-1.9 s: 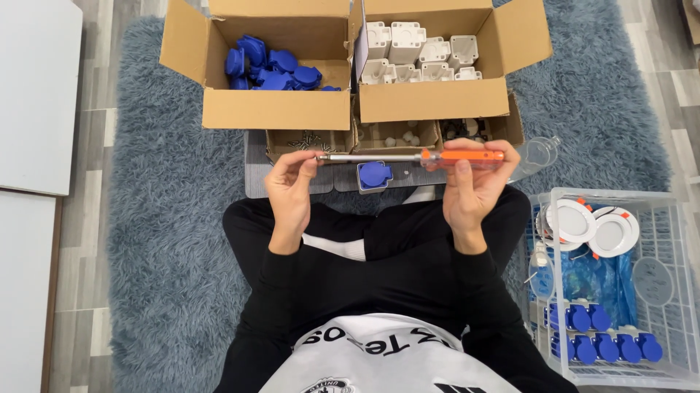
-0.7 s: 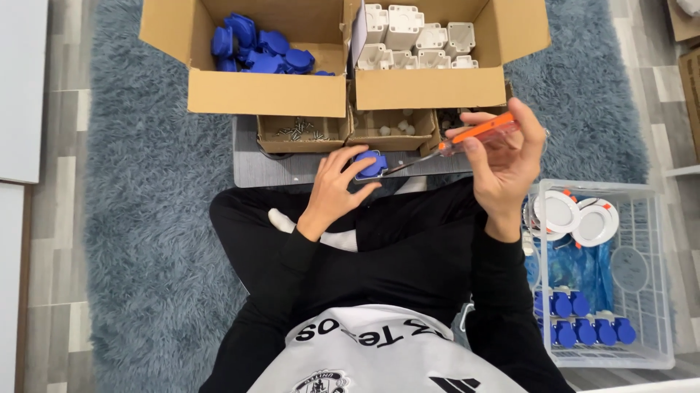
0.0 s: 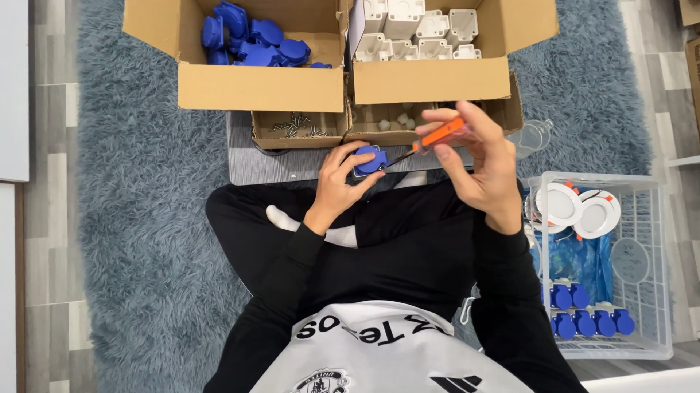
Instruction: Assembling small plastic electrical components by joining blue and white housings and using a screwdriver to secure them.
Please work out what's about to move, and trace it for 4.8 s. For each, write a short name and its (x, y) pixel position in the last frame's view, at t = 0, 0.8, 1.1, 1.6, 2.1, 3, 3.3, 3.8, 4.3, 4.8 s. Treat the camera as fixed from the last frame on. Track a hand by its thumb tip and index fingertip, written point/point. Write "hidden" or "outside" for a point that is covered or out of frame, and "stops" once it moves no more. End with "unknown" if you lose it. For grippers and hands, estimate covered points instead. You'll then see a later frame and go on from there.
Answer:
orange-handled screwdriver: (427, 142) (420, 138) (415, 136) (413, 143) (413, 140) (419, 138) (413, 141) (411, 147) (408, 155) (415, 147)
right hand: (437, 145)/(461, 96) (436, 150)/(426, 92) (405, 138)/(417, 97) (415, 149)/(401, 92) (386, 135)/(402, 102) (391, 138)/(409, 103) (400, 148)/(394, 95) (399, 149)/(398, 118) (421, 154)/(386, 117) (392, 137)/(398, 104)

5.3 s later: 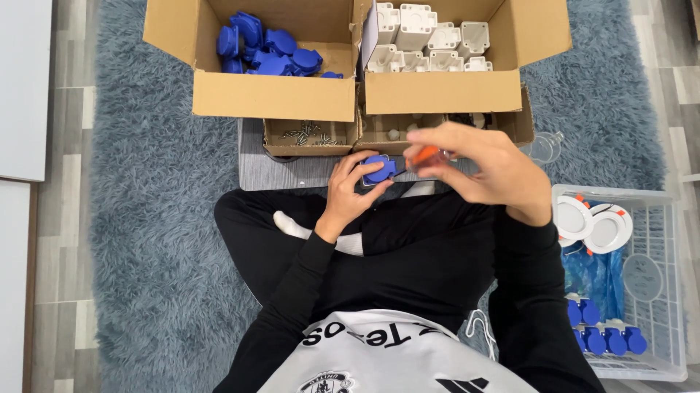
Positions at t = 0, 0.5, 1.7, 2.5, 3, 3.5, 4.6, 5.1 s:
orange-handled screwdriver: (419, 158) (416, 156) (524, 271) (526, 266) (537, 264) (555, 264) (435, 177) (372, 141)
left hand: (391, 180)/(383, 164) (391, 182)/(383, 164) (395, 180)/(385, 164) (396, 184)/(386, 167) (395, 183)/(387, 168) (383, 196)/(370, 172) (328, 217)/(318, 211) (327, 219)/(316, 214)
right hand: (421, 171)/(407, 137) (418, 164)/(409, 136) (507, 265)/(512, 256) (507, 264)/(514, 256) (521, 256)/(526, 252) (549, 252)/(545, 242) (453, 196)/(489, 180) (372, 149)/(393, 136)

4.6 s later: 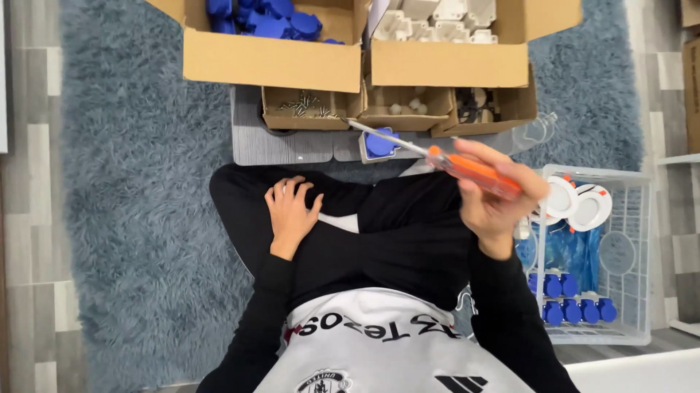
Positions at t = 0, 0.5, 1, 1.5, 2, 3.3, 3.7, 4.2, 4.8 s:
orange-handled screwdriver: (448, 162) (379, 119) (385, 124) (385, 126) (387, 129) (434, 186) (431, 195) (427, 200) (394, 192)
small metal screw: hidden hidden hidden hidden hidden (336, 173) (331, 188) (328, 196) hidden
left hand: (321, 194)/(311, 188) (320, 197)/(309, 191) (323, 197)/(312, 192) (325, 197)/(315, 193) (326, 197)/(316, 193) (332, 177)/(334, 164) (323, 188)/(322, 184) (321, 195)/(320, 191) (381, 214)/(379, 190)
right hand: (466, 183)/(505, 168) (378, 127)/(403, 114) (384, 131)/(407, 119) (384, 133)/(406, 121) (387, 136)/(410, 124) (463, 191)/(478, 182) (459, 197)/(472, 187) (451, 201)/(466, 190) (394, 185)/(409, 159)

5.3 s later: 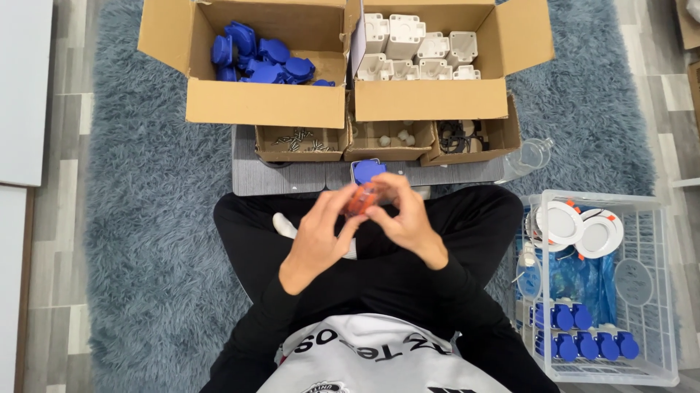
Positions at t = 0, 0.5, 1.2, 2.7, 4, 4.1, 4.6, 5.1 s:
orange-handled screwdriver: (360, 201) (288, 184) (306, 167) (322, 171) (334, 170) (338, 171) stops
white socket housing with blue lid: (369, 172) (360, 176) (359, 178) stops
small metal screw: hidden (341, 201) (347, 185) (348, 187) hidden hidden hidden hidden
left hand: (364, 213)/(355, 183) (297, 190)/(247, 158) (312, 171)/(274, 142) (332, 177)/(305, 149) (339, 172)/(346, 144) (333, 172)/(351, 148) (342, 171)/(359, 143) (352, 175)/(357, 139)
right hand: (363, 209)/(374, 178) (350, 195)/(364, 166) (351, 192)/(362, 170) stops

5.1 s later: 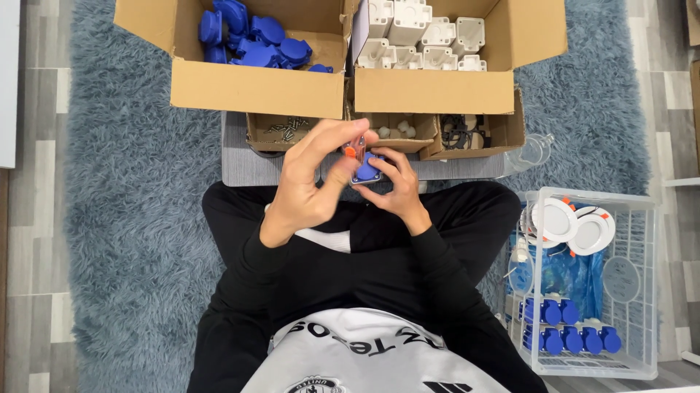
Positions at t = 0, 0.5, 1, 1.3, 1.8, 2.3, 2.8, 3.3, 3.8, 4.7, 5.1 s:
orange-handled screwdriver: (353, 151) (357, 155) (356, 161) (354, 157) (356, 157) (354, 159) (358, 161) (362, 163) stops
left hand: (364, 160)/(373, 121) (365, 161)/(378, 132) (376, 173)/(372, 135) (358, 157)/(374, 130) (361, 161)/(375, 132) (366, 167)/(372, 132) (376, 172)/(376, 133) (376, 168)/(385, 141) (384, 171)/(382, 137) (369, 162)/(385, 135) (369, 158)/(386, 135)

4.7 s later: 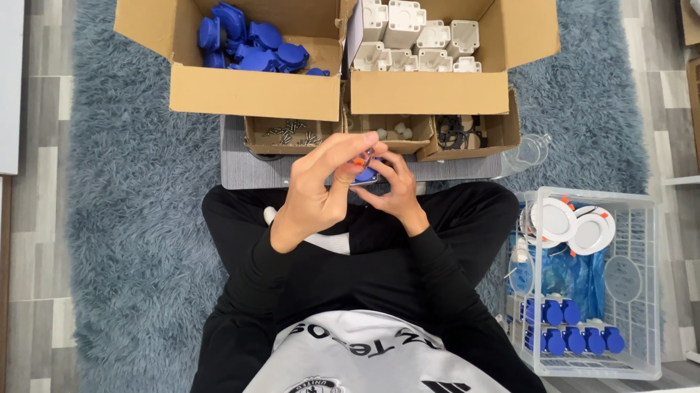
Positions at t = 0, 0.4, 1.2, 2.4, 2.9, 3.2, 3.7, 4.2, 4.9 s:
left hand: (366, 162)/(381, 136) (365, 159)/(382, 136) (382, 170)/(378, 134) (363, 162)/(379, 133) (360, 160)/(381, 136) (381, 171)/(377, 135) (370, 164)/(378, 135) (371, 162)/(375, 128) (359, 176)/(365, 136)

